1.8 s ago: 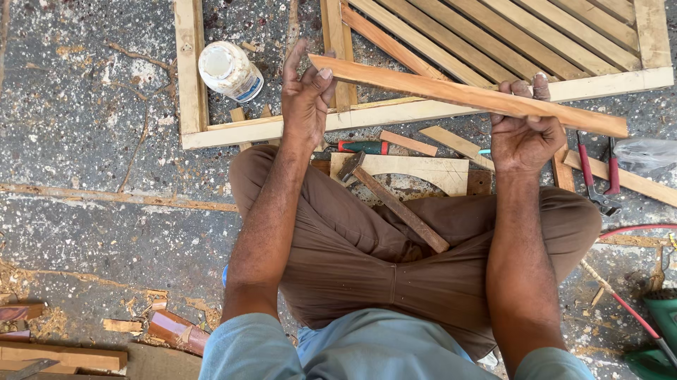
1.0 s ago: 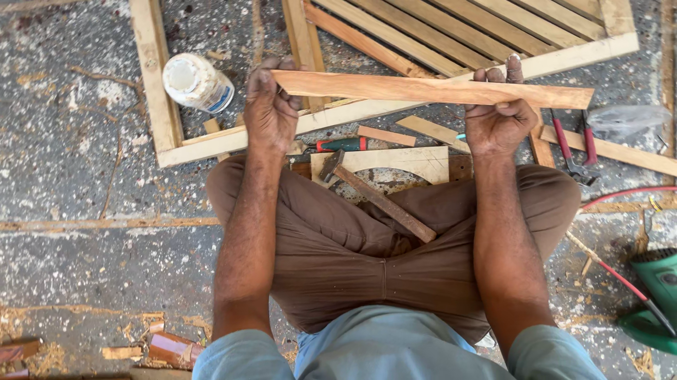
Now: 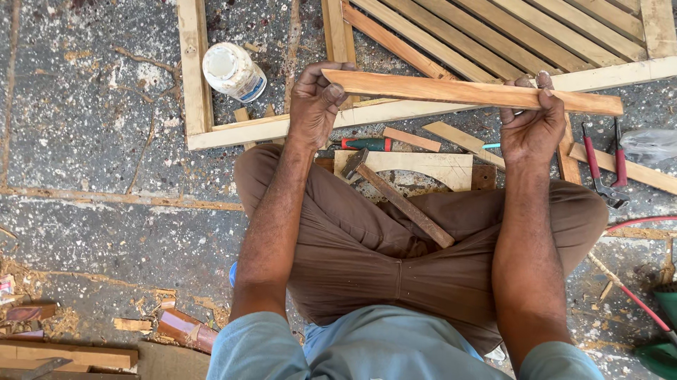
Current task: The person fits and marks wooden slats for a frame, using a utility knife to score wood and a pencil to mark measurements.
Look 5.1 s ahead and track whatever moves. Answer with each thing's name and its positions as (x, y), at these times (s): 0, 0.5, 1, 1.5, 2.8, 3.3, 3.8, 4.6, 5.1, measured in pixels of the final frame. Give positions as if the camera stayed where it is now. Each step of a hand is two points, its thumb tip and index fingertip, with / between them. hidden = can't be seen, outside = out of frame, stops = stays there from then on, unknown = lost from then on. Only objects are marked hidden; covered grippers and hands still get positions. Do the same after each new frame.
long reddish wooden slat: (472, 93) (468, 92) (462, 96) (430, 92) (304, 98) (321, 85) (370, 81) (327, 83) (312, 76)
chisel with green and red handle: (353, 144) (353, 144) (353, 144) (353, 144) (346, 146) (419, 132) (479, 128) (414, 202) (407, 206)
left hand: (338, 88)/(335, 66) (341, 85)/(341, 65) (347, 94)/(347, 61) (362, 89)/(358, 78) (345, 68)/(330, 77) (371, 116)/(362, 85) (406, 115)/(410, 114) (345, 89)/(349, 87) (337, 85)/(340, 80)
right hand: (545, 91)/(542, 77) (547, 93)/(540, 76) (540, 99)/(532, 90) (514, 92)/(487, 95) (376, 153)/(369, 133) (435, 151)/(437, 139) (436, 172)/(453, 146) (414, 229)/(430, 207) (408, 223)/(419, 202)

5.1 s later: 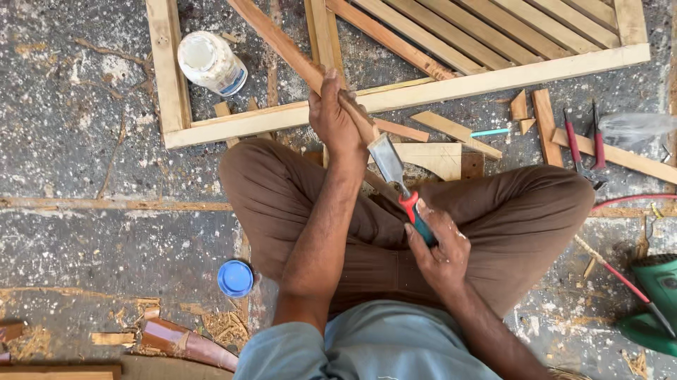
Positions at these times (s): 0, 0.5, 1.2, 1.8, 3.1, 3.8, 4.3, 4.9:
long reddish wooden slat: (301, 65) (318, 57) (323, 73) (349, 78) (359, 63) (351, 82) (351, 84) (345, 76)
chisel with green and red handle: (407, 198) (399, 171) (442, 156) (479, 141) (469, 182) stops
left hand: (329, 75)/(331, 69) (342, 70)/(340, 55) (331, 81)/(339, 73) (366, 80)/(358, 66) (382, 83)/(375, 84) (368, 96)/(361, 95) (370, 96)/(363, 98) (370, 89)/(362, 94)
right hand: (409, 216)/(419, 195) (406, 214)/(417, 196) (434, 186)/(471, 154) (461, 162)/(492, 135) (429, 105)/(429, 91) (447, 98)/(441, 84) (481, 89)/(478, 74) (430, 103)/(424, 92)

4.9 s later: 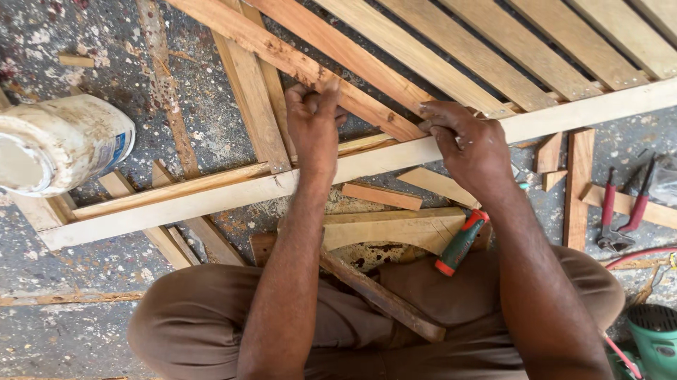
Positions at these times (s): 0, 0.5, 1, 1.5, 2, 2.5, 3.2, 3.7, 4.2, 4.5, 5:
long reddish wooden slat: (284, 57) (286, 60) (286, 60) (289, 59) (309, 70) (316, 77) (321, 82) (315, 80) (315, 80) (320, 81) (311, 73)
short pale wooden offcut with angled end: (444, 188) (444, 188) (444, 188) (444, 188) (444, 188) (444, 188) (447, 194) (498, 134) (448, 130) stops
left hand: (333, 85)/(319, 87) (334, 84)/(329, 85) (338, 88)/(330, 89) (349, 93)/(343, 86) (350, 91)/(327, 75) (345, 92)/(338, 86) (346, 97)/(340, 86) (346, 95)/(341, 89) (345, 96)/(340, 90) (346, 95)/(342, 93) (351, 95)/(344, 88)
right hand: (436, 127)/(428, 107) (435, 126)/(427, 107) (433, 130)/(427, 109) (434, 132)/(430, 113) (603, 138)/(614, 114) (436, 196)/(434, 182) (449, 204)/(459, 178) (475, 138)/(486, 125) (438, 139)/(454, 122) (442, 144)/(462, 123) (474, 150)/(456, 112)

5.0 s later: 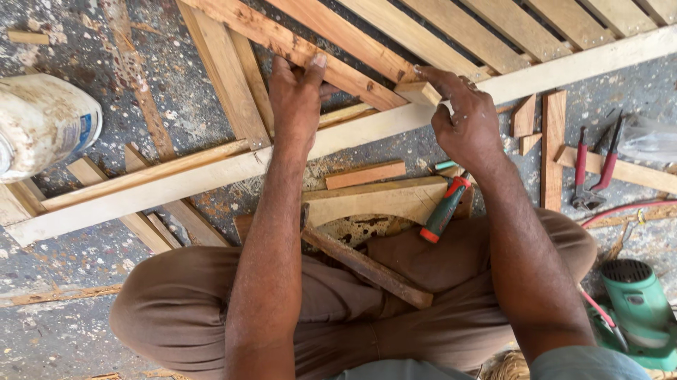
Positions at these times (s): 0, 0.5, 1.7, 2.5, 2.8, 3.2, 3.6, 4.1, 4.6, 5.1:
long reddish wooden slat: (275, 38) (229, 12) (220, 8) (219, 8) (214, 7) (229, 20) (230, 19) (246, 23) (247, 22) (251, 26)
short pale wooden offcut with angled end: (419, 94) (431, 98) (428, 102) (398, 66) (385, 63) (369, 71) (366, 74) (313, 46) (325, 52) (321, 51)
left hand: (319, 59)/(311, 53) (324, 64)/(307, 43) (324, 65)/(310, 46) (318, 62)/(307, 57) (319, 63)/(285, 38) (323, 67)/(310, 53) (324, 68)/(316, 58) (320, 61)/(314, 54) (320, 56)/(315, 54) (324, 59)/(316, 63)
right hand: (446, 110)/(426, 71) (457, 101)/(440, 63) (414, 121)/(415, 88) (413, 101)/(421, 70) (420, 93)/(419, 79) (399, 105)/(404, 80) (396, 99)/(400, 80) (325, 51)/(309, 34) (354, 54)/(318, 35) (339, 42)/(321, 34)

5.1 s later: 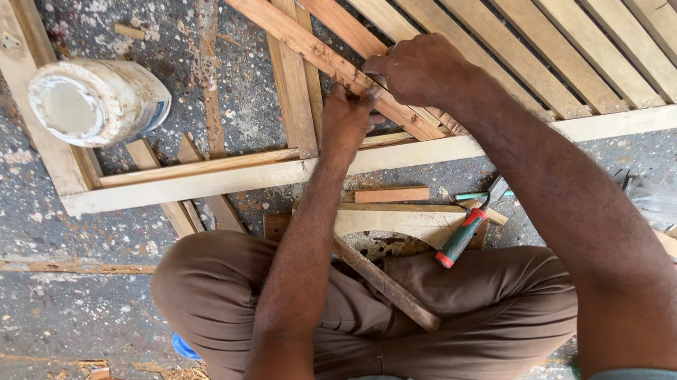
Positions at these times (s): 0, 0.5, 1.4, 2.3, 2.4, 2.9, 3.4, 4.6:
long reddish wooden slat: (317, 53) (301, 53) (333, 61) (335, 64) (336, 63) (327, 57) (317, 51) (326, 50)
short pale wooden offcut with angled end: (379, 81) (411, 96) (484, 130) (464, 135) (463, 134) (462, 133) (463, 136) (479, 73)
left hand: (376, 89)/(366, 91) (375, 92)/(366, 95) (377, 96)/(370, 89) (380, 97)/(373, 94) (381, 97)/(379, 98) (390, 105)/(386, 104) (391, 106)/(387, 102) (392, 97)/(387, 94)
right hand: (391, 76)/(375, 68) (386, 91)/(383, 69) (487, 127)/(504, 113) (461, 149)/(477, 123) (469, 150)/(474, 121) (478, 148)/(469, 114) (454, 145)/(463, 121) (454, 88)/(452, 83)

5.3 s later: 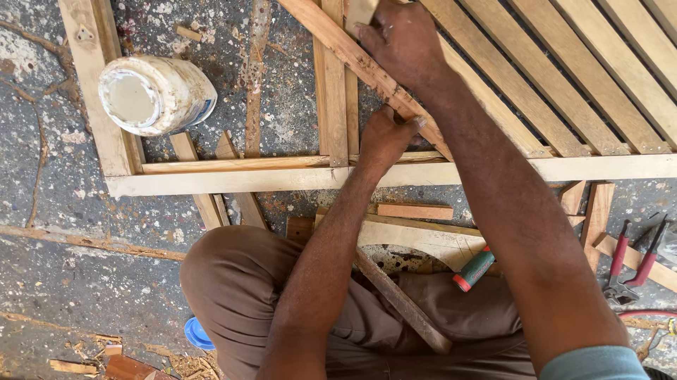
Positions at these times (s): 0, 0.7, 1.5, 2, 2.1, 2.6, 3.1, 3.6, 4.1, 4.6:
long reddish wooden slat: (358, 60) (349, 51) (358, 62) (357, 64) (356, 63) (343, 51) (337, 51) (335, 50) (341, 59) (334, 55)
short pale wooden offcut with angled end: (361, 13) (358, 14) (353, 23) (351, 26) (351, 26) (339, 19) (335, 13) (333, 15) (332, 19) (325, 17)
left hand: (422, 121)/(414, 120) (420, 125)/(410, 124) (417, 124)/(414, 126) (421, 123)/(411, 123) (421, 123)/(414, 122) (363, 85)/(336, 79) (366, 81)/(323, 38) (367, 79)/(322, 39) (366, 83)/(323, 41) (365, 84)/(324, 41)
right hand: (358, 27)/(373, 24) (356, 36)/(371, 23) (353, 41)/(367, 35) (372, 39)/(370, 27) (370, 36)/(368, 32) (371, 53)/(359, 5) (369, 48)/(351, 7) (360, 43)/(342, 10) (358, 31)/(338, 3) (344, 48)/(344, 19)

